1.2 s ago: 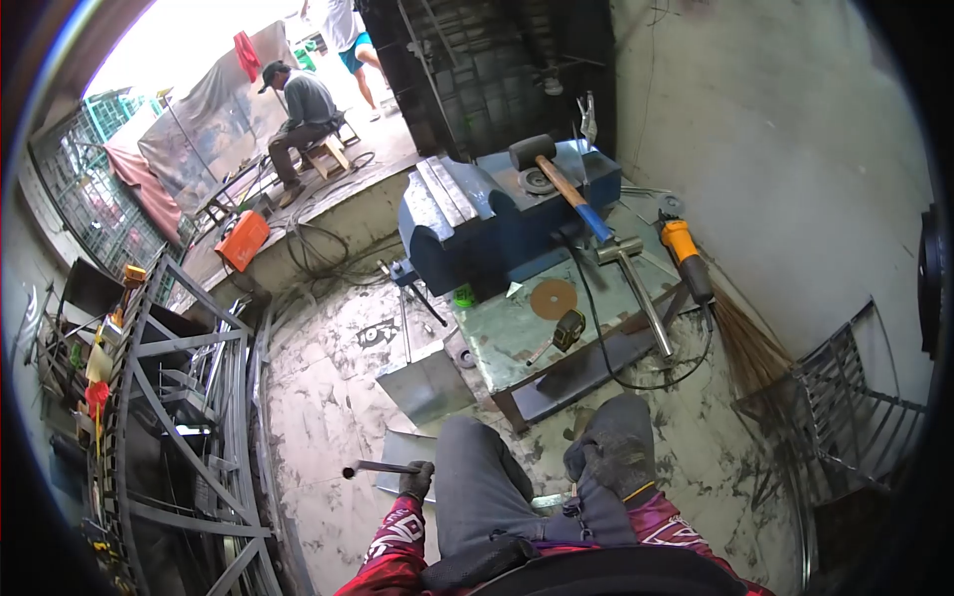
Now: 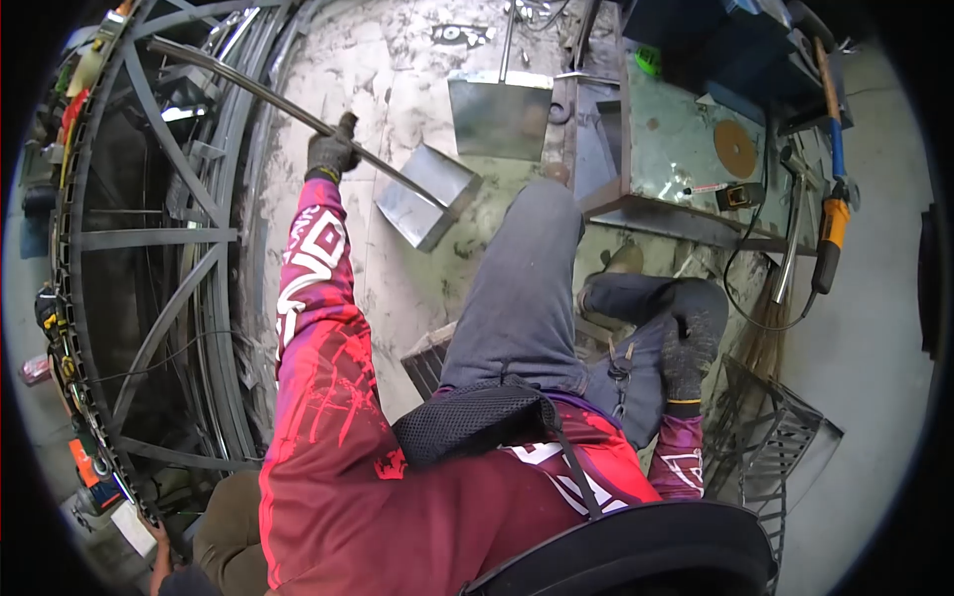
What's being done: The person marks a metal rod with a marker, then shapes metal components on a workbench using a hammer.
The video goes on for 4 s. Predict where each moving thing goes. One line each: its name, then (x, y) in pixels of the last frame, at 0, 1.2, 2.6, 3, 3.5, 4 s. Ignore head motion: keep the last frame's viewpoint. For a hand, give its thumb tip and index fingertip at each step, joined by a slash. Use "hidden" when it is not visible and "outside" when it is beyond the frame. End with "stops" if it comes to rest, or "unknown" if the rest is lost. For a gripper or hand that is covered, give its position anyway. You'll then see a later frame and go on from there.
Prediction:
metal dustpan with long tube handle: (417, 191) (366, 160) (530, 235) (535, 234) (527, 232) (552, 267)
right hand: (670, 320)/(678, 312) (538, 204)/(526, 139) (637, 323)/(695, 248) (643, 327)/(697, 239) (632, 331)/(690, 252) (639, 353)/(696, 277)

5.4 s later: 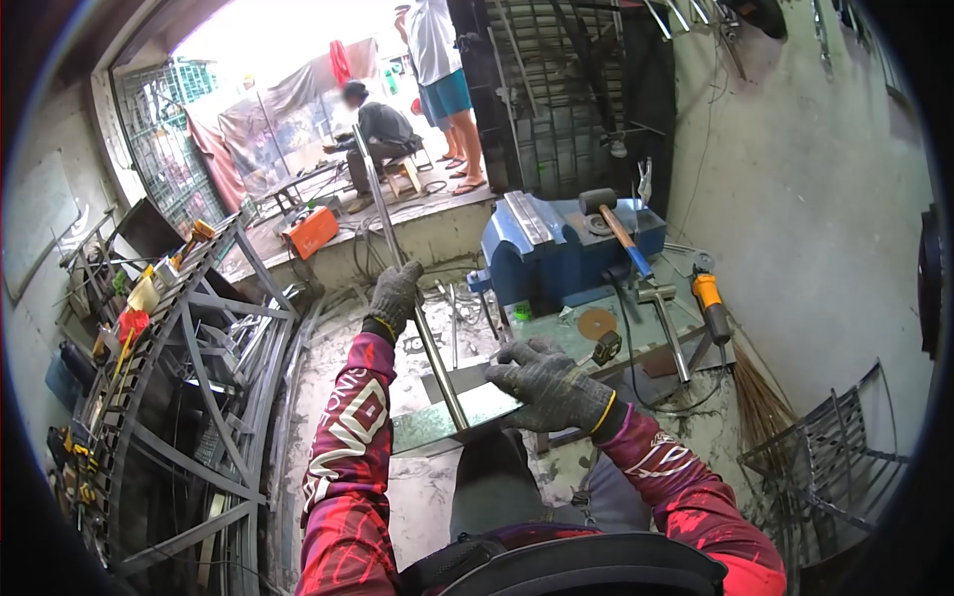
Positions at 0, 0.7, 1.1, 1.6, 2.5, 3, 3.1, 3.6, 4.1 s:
right hand: (505, 421)/(493, 379) (467, 428)/(462, 387) (467, 427)/(463, 386) (465, 421)/(461, 382) (464, 419)/(461, 380) (465, 418)/(467, 385) stops

